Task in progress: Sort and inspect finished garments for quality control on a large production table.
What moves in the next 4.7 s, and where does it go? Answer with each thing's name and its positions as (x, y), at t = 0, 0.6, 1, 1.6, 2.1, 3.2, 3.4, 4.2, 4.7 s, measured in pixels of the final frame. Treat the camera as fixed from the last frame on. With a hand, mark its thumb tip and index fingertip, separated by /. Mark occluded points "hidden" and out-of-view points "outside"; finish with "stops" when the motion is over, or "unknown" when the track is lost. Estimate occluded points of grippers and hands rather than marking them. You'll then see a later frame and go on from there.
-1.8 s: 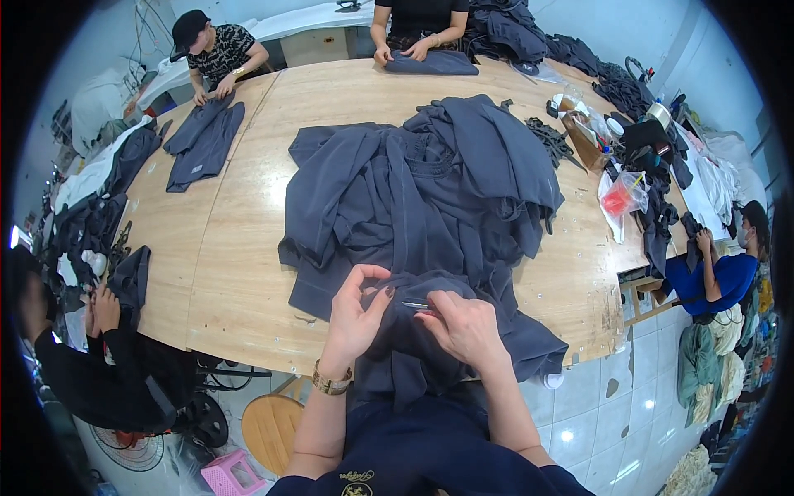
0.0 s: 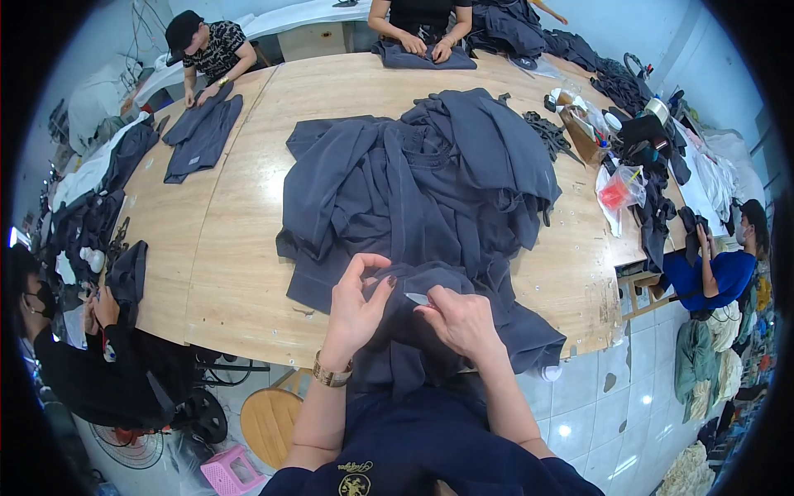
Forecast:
red-handled thread snips: (428, 303) (401, 338) (438, 312) (428, 306) (431, 303) (441, 278) (440, 281) (435, 303) (432, 330)
dark gray shorts: (412, 326) (414, 322) (414, 324) (413, 327) (414, 324) (409, 329) (401, 329) (403, 338) (408, 342)
left hand: (392, 277)/(386, 266) (391, 283)/(389, 271) (390, 278)/(386, 266) (393, 285)/(390, 272) (391, 282)/(389, 268) (398, 282)/(394, 268) (371, 275)/(365, 270) (387, 296)/(399, 307) (352, 284)/(371, 282)
right hand: (418, 312)/(436, 306) (405, 338)/(412, 326) (426, 321)/(439, 312) (417, 316)/(436, 304) (419, 314)/(439, 303) (419, 292)/(423, 282) (416, 293)/(422, 286) (431, 309)/(433, 297) (428, 333)/(424, 312)

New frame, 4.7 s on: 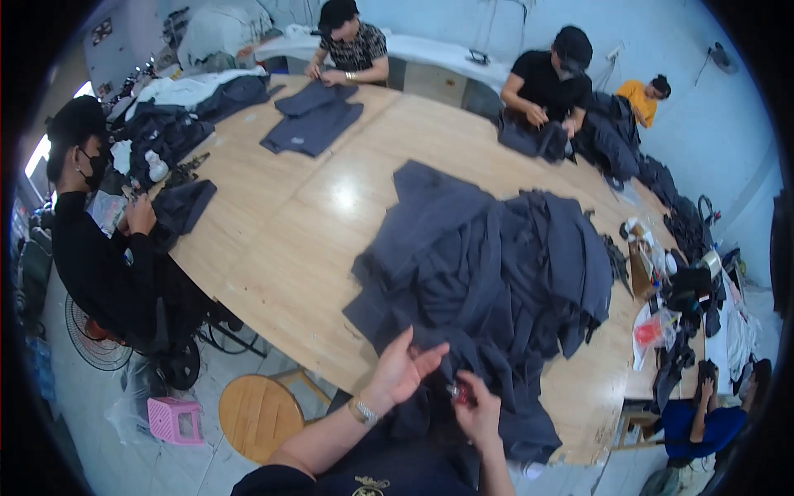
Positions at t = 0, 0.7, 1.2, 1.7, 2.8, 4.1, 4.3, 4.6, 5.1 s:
red-handled thread snips: (460, 394) (454, 359) (496, 346) (466, 361) (461, 381) (481, 377) (465, 376) stops
dark gray shorts: (434, 397) (432, 389) (446, 382) (439, 382) (440, 389) stops
left hand: (410, 327)/(428, 333) (425, 342)/(443, 348) (437, 348)/(447, 344) (429, 366)/(444, 363) (427, 360)/(442, 358) (428, 364)/(441, 360) (427, 362)/(441, 359) (428, 364)/(442, 361) (431, 368)/(442, 365)
right hand: (455, 395)/(461, 377) (441, 358)/(449, 333) (473, 353)/(471, 346) (447, 362)/(447, 375) (447, 384)/(461, 380) (470, 379)/(470, 385) (455, 378)/(465, 378) stops

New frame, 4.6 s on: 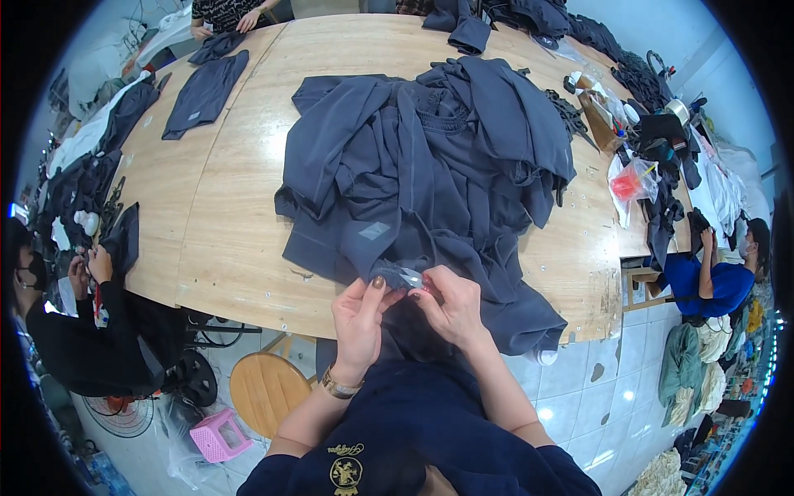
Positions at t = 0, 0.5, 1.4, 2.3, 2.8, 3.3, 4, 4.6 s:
red-handled thread snips: (422, 283) (422, 282) (415, 314) (422, 284) (420, 282) (420, 280) (421, 278) (413, 284)
left hand: (377, 281)/(392, 273) (383, 284)/(396, 277) (388, 283)/(394, 272) (392, 293)/(389, 269) (398, 295)/(393, 269) (402, 299)/(395, 268) (382, 280)/(387, 274) (383, 284)/(390, 275)
right hand: (411, 291)/(425, 282) (415, 290)/(425, 284) (404, 317)/(408, 306) (407, 296)/(429, 286) (410, 292)/(430, 284) (409, 290)/(427, 281) (416, 283)/(424, 281) (409, 293)/(419, 287)

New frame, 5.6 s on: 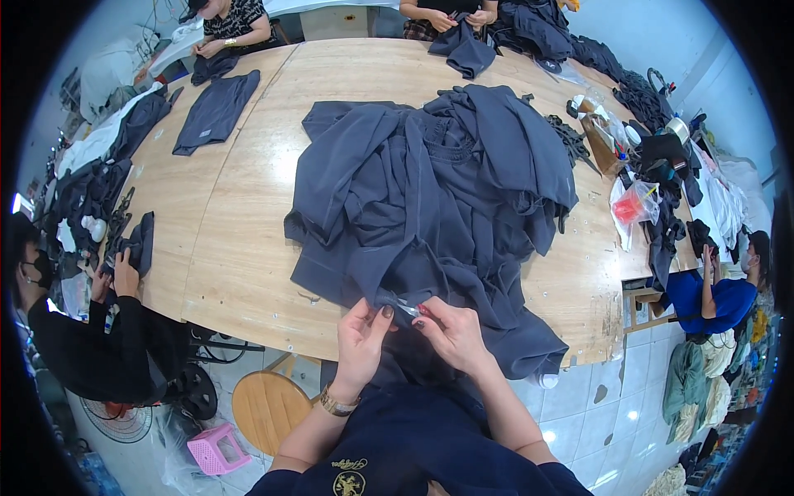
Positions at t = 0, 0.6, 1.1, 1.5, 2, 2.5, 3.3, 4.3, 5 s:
red-handled thread snips: (418, 312) (432, 299) (426, 299) (415, 313) (421, 307) (413, 315) (481, 276) (543, 223) (455, 296)
dark gray shorts: (402, 327) (404, 326) (403, 326) (400, 329) (401, 330) (401, 330) (400, 315) (392, 263) (386, 257)
left hand: (389, 310)/(394, 302) (388, 309)/(393, 301) (375, 302)/(383, 297) (379, 304)/(387, 298) (383, 308)/(390, 299) (386, 309)/(393, 301) (291, 297)/(295, 298) (264, 231)/(258, 202) (330, 288)/(324, 294)
right hand: (413, 320)/(424, 316) (429, 305)/(431, 304) (419, 308)/(431, 309) (408, 322)/(421, 317) (414, 314)/(426, 316) (406, 325)/(421, 321) (459, 279)/(472, 290) (511, 226)/(523, 236) (424, 297)/(443, 303)

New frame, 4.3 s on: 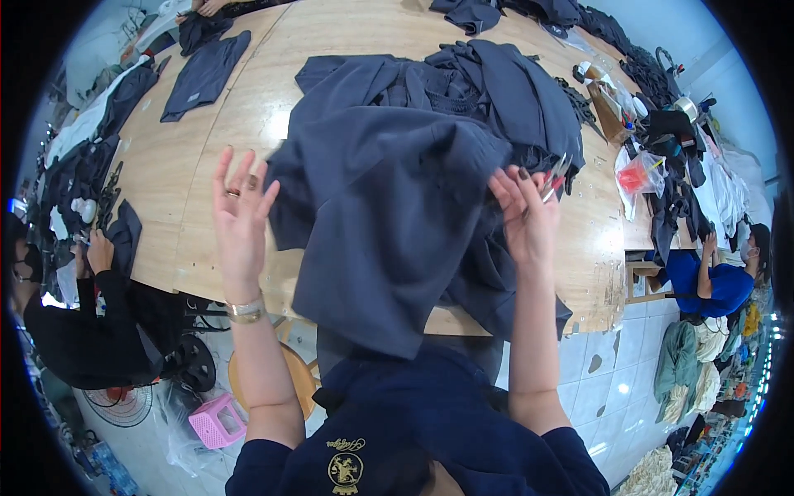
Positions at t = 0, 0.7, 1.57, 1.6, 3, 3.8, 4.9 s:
red-handled thread snips: (553, 180) (458, 254) (446, 243) (445, 243) (433, 258) (412, 267) (416, 263)
dark gray shorts: (391, 217) (383, 212) (378, 206) (378, 206) (380, 194) stops
left hand: (251, 187)/(244, 157) (323, 246)/(318, 253) (356, 261)/(358, 252) (355, 260)/(357, 252) (367, 258)/(347, 237) (378, 263)/(353, 237) (374, 263)/(352, 239)
right hand: (519, 181)/(532, 193) (425, 255)/(444, 262) (412, 251)/(432, 261) (411, 251)/(431, 261) (411, 265)/(415, 259) (394, 275)/(415, 269) (397, 274)/(419, 267)

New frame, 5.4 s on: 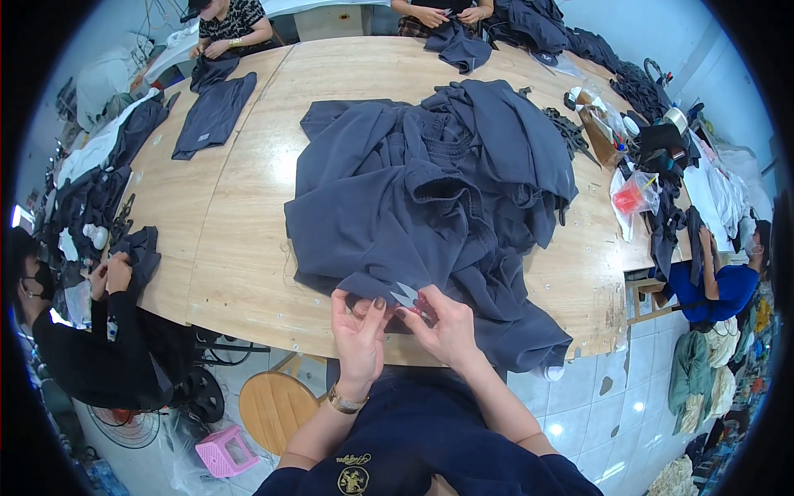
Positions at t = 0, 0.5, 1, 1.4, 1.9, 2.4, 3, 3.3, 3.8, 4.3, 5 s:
right hand: (401, 312)/(421, 304) (402, 312)/(419, 311) (404, 310)/(421, 308) (401, 313)/(419, 311) (403, 310)/(421, 310) (403, 302)/(408, 288) (407, 312)/(421, 307) (402, 314)/(417, 309) (399, 306)/(418, 300) (398, 313)/(414, 313) (398, 305)/(416, 297)

